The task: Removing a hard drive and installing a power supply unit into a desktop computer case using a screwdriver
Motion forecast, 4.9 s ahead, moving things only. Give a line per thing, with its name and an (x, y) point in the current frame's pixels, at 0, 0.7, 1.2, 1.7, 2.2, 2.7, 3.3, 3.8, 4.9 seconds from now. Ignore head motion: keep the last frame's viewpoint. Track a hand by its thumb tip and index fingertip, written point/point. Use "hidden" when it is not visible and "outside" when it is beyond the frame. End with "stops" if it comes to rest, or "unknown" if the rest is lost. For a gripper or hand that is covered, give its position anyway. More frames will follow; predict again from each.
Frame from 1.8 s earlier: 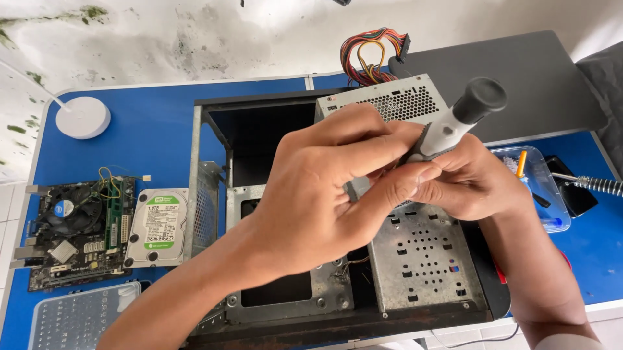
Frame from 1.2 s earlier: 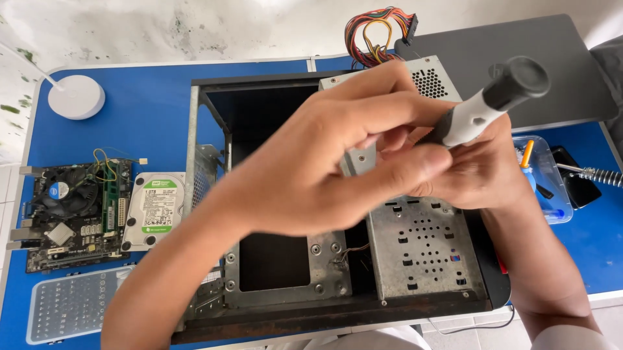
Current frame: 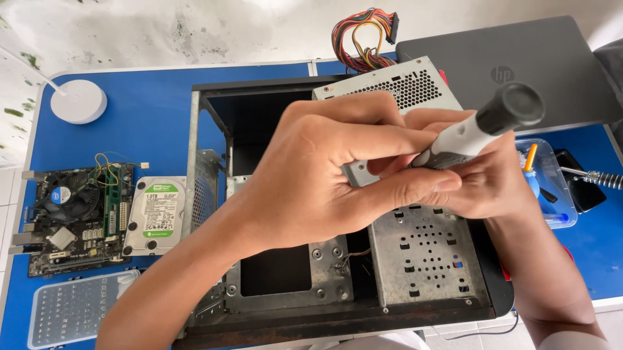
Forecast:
black and white screwdriver: (458, 141) (435, 140) (416, 133) (429, 138) (438, 124) (435, 125) (424, 129) (437, 115) (407, 120)
grey power supply unit with cables: (394, 119) (407, 144) (417, 146) (426, 150) (415, 153) stops
left hand: (443, 188)/(457, 141) (433, 177)/(441, 157) (438, 155)/(412, 142) (454, 177)/(440, 163) (426, 164)/(459, 138) (424, 165)/(443, 142) (441, 180)/(378, 177) (445, 167)/(456, 98) (431, 162)/(413, 158)
right hand: (412, 193)/(396, 172) (377, 219)/(333, 114) (380, 205)/(349, 113) (397, 180)/(387, 160) (395, 192)/(374, 165) (384, 192)/(402, 168) (395, 187)/(379, 174) (399, 170)/(395, 147) (408, 174)/(383, 152)

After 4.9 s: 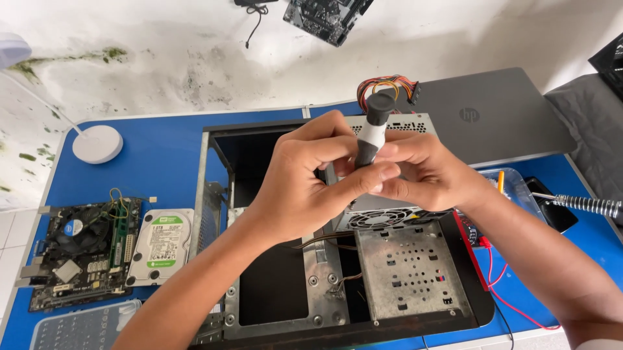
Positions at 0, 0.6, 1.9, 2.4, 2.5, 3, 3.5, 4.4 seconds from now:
black and white screwdriver: (369, 144) (383, 143) (387, 146) (396, 147) (390, 145) (383, 135) (398, 122) (437, 98)
left hand: (384, 172)/(373, 171) (391, 176)/(383, 163) (393, 179)/(368, 171) (392, 180)/(385, 163) (392, 178)/(366, 173) (368, 180)/(340, 163) (355, 220)/(351, 209) (370, 237)/(366, 246)
right hand: (376, 187)/(355, 170) (378, 186)/(363, 184) (375, 196)/(367, 183) (370, 196)/(366, 181) (375, 195)/(368, 171) (365, 182)/(355, 174) (377, 171)/(367, 163) (409, 137)/(394, 138)

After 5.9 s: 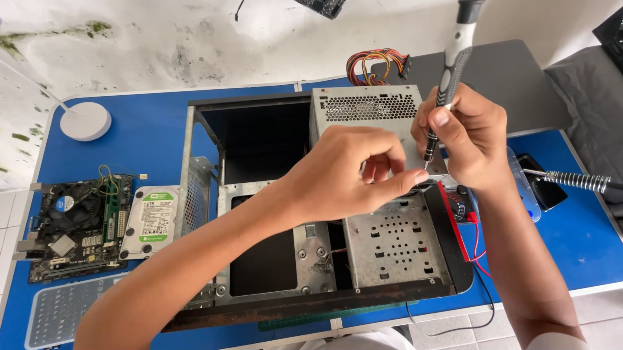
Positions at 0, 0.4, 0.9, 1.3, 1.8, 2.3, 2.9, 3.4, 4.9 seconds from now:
black and white screwdriver: (448, 83) (473, 95) (483, 95) (489, 99) (503, 102) (494, 105) (492, 113) (499, 111) (490, 106)
left hand: (422, 180)/(391, 181) (462, 135)/(458, 99) (479, 119)/(486, 97) (484, 120)/(493, 95) (500, 122)/(513, 94) (494, 128)/(509, 114) (496, 143)/(489, 131) (496, 137)/(499, 123) (488, 127)/(509, 107)
right hand: (435, 109)/(431, 131) (455, 123)/(448, 134) (458, 124)/(450, 131) (465, 125)/(452, 124) (474, 129)/(449, 133) (445, 142)/(457, 127) (457, 145)/(461, 159) (461, 148)/(465, 139) (468, 140)/(462, 136)

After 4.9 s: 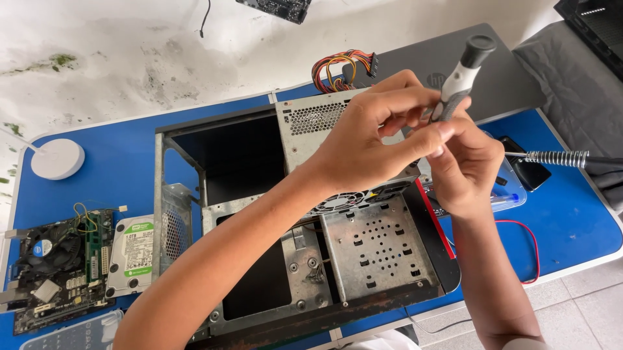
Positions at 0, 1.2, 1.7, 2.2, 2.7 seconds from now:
black and white screwdriver: (448, 107) (463, 109) (456, 108) (456, 102) (453, 102)
left hand: (446, 131)/(465, 108) (445, 130)/(461, 112) (443, 130)/(462, 110) (446, 127)/(464, 100) (442, 128)/(453, 98)
right hand: (433, 142)/(428, 138) (452, 141)/(427, 134) (436, 143)/(421, 133) (438, 138)/(427, 135) (432, 138)/(427, 136)

